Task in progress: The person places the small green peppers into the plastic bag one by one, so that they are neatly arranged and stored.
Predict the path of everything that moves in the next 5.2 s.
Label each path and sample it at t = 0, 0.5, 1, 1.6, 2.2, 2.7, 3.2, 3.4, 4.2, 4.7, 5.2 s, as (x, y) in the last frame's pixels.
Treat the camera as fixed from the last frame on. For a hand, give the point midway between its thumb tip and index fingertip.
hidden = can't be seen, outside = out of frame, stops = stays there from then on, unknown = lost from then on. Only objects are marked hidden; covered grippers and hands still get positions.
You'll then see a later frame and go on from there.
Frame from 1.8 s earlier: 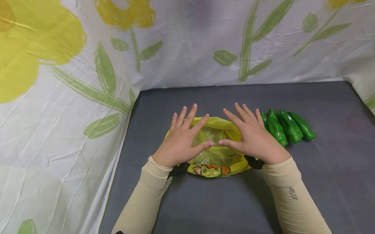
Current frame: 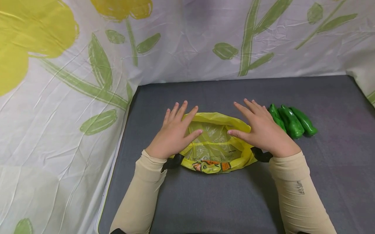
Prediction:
small green pepper: (292, 123) (292, 123) (292, 123) (292, 123) (292, 123) (284, 115) (285, 115) (284, 115) (277, 112) (254, 117) (241, 123)
left hand: (196, 119) (183, 117) (178, 118) (177, 119) (178, 120) stops
right hand: (228, 118) (236, 116) (247, 115) (263, 113) (278, 113) (286, 116) (286, 117) (286, 116) (279, 112) (255, 114) (240, 117)

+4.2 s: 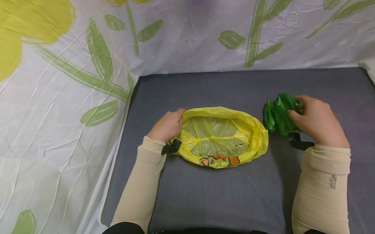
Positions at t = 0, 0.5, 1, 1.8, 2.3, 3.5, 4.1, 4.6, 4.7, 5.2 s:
small green pepper: (291, 105) (265, 109) (251, 116) (232, 126) (216, 132) (193, 138) (191, 142) stops
right hand: (288, 105) (262, 108) (247, 110) (226, 122) (211, 128) (187, 135) (183, 139) (183, 137) (185, 137) (198, 131)

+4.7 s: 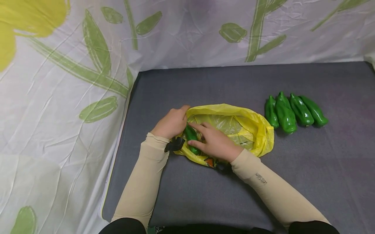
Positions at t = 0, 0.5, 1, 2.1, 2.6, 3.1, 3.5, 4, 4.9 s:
small green pepper: (285, 114) (285, 114) (285, 114) (285, 114) (285, 114) (285, 114) (285, 110) (283, 111) (278, 110)
right hand: (185, 133) (198, 127) (216, 117) (261, 103) (276, 103) (277, 108) (278, 109) (279, 108) (271, 103)

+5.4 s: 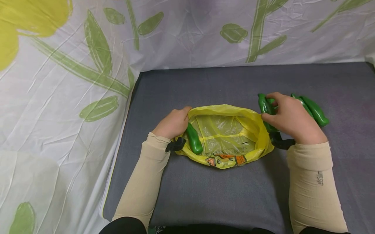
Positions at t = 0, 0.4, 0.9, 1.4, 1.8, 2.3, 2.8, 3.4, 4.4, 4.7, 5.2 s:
small green pepper: (268, 111) (256, 115) (237, 120) (220, 130) (210, 134) (204, 135) stops
right hand: (259, 106) (248, 109) (230, 115) (212, 125) (202, 129) (197, 130) (195, 131) (195, 131) (217, 115) (228, 109) (240, 105)

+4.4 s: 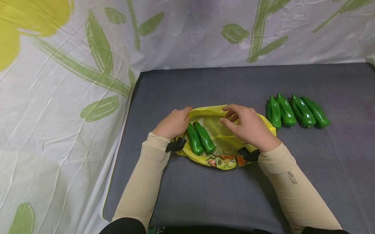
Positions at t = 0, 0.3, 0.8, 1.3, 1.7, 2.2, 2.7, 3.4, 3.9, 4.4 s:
right hand: (218, 116) (229, 110) (241, 105) (257, 101) (266, 101) (268, 105) (270, 109) (269, 109) (267, 109) (265, 111)

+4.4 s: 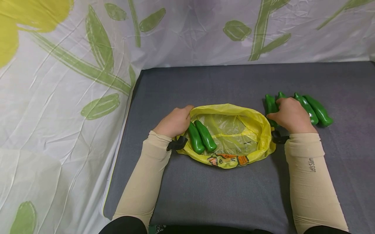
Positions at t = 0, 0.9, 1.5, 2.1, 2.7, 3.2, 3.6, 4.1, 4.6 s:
small green pepper: (271, 109) (270, 107) (271, 104) (263, 107) (253, 112) (241, 117) (232, 122) (221, 126) (218, 126)
right hand: (267, 110) (266, 108) (268, 105) (257, 109) (247, 118) (239, 122) (233, 127) (222, 131) (216, 128)

